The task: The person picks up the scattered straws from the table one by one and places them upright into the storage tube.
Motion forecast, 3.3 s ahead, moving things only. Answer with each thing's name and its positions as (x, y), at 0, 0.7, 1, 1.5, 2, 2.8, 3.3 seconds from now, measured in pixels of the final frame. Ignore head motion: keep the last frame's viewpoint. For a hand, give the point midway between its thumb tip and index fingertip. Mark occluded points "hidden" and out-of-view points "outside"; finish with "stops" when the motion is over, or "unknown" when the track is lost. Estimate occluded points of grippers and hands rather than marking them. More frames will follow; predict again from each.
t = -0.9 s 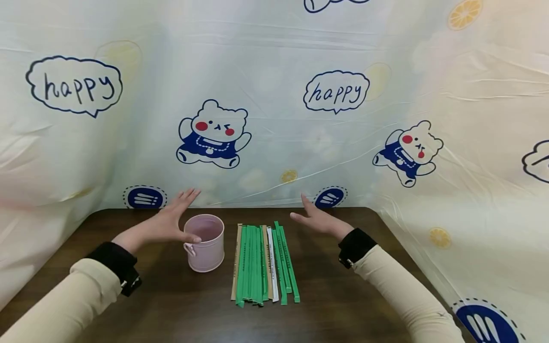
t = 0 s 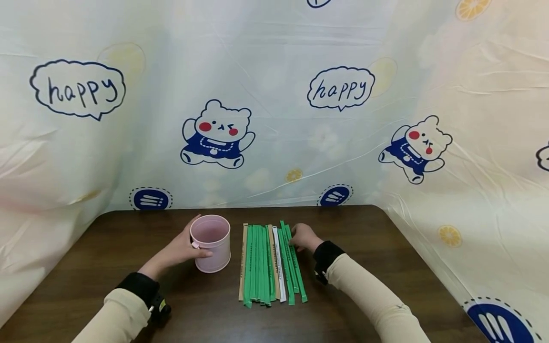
green wrapped straw: (296, 262) (298, 262) (301, 258) (305, 239) (291, 206) (237, 173) (201, 197)
right hand: (283, 239) (286, 240) (288, 236) (289, 218) (281, 183) (228, 150) (187, 175)

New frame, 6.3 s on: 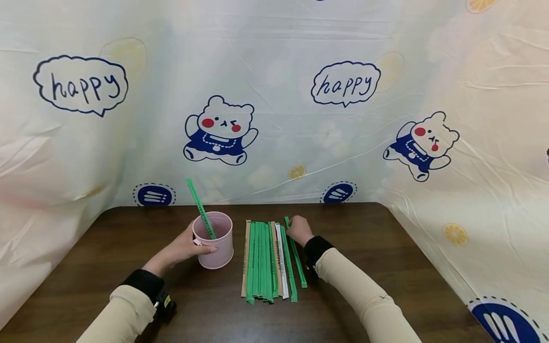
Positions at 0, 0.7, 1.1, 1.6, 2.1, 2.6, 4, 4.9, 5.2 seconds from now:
green wrapped straw: (296, 252) (302, 241) (298, 214) (291, 177) (255, 162) (214, 187) (208, 210) stops
right hand: (284, 233) (286, 212) (286, 187) (281, 154) (247, 136) (201, 161) (196, 198) (259, 193) (274, 220)

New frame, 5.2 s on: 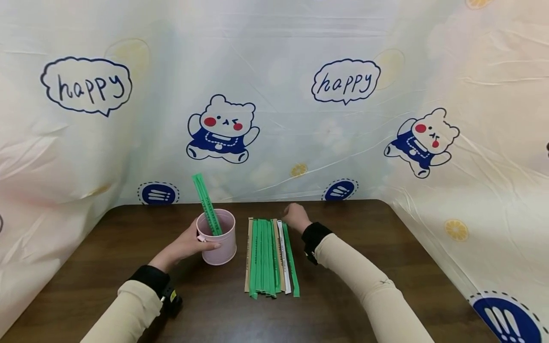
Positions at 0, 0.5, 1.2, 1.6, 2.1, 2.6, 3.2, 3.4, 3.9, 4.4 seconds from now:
green wrapped straw: (291, 259) (294, 260) (301, 254) (303, 226) (283, 189) (245, 166) (219, 202) (218, 207) (217, 212) (215, 212)
right hand: (276, 217) (277, 233) (283, 228) (286, 198) (274, 160) (245, 137) (209, 176) (205, 185) (203, 196) (214, 193)

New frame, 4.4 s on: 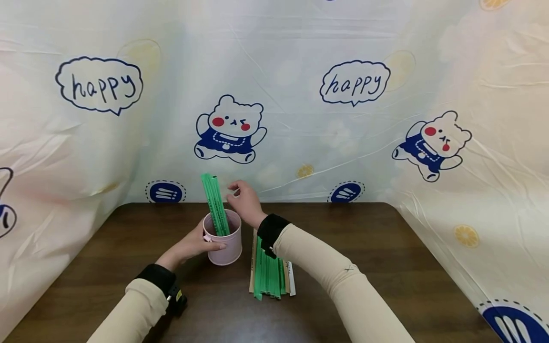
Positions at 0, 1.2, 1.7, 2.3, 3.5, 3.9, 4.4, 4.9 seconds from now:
white wrapped straw: (291, 275) (291, 259) (292, 259) (294, 260) (297, 223) (296, 195) (268, 165) (230, 172)
right hand: (221, 193) (281, 233) (280, 234) (280, 236) (288, 196) (288, 166) (263, 136) (223, 143)

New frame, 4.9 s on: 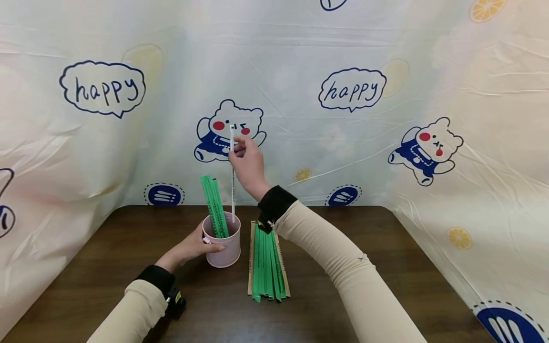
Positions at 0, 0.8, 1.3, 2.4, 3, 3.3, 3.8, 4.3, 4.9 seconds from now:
white wrapped straw: (232, 174) (227, 208) stops
brown wrapped straw: (281, 260) (281, 260) (281, 260) (283, 258) (288, 259) (289, 254) (277, 201) (242, 175) (231, 207)
right hand: (224, 146) (216, 189) (219, 198) (274, 234) (276, 234) (278, 228) (264, 171) (237, 148) (222, 184)

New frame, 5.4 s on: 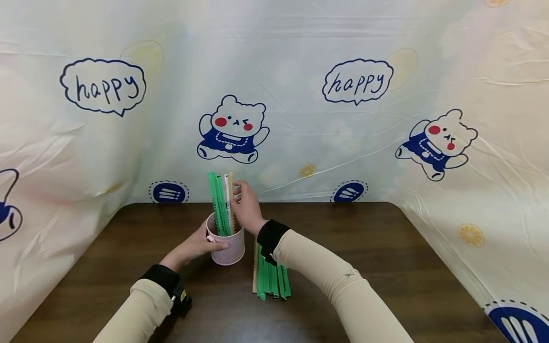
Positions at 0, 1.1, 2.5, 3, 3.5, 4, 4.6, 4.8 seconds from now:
green wrapped straw: (287, 277) (283, 258) (293, 256) (283, 202) (240, 172) (225, 192) (224, 206) (225, 209)
right hand: (223, 191) (270, 229) (275, 232) (269, 173) (240, 147) (227, 167) (223, 185) (223, 189)

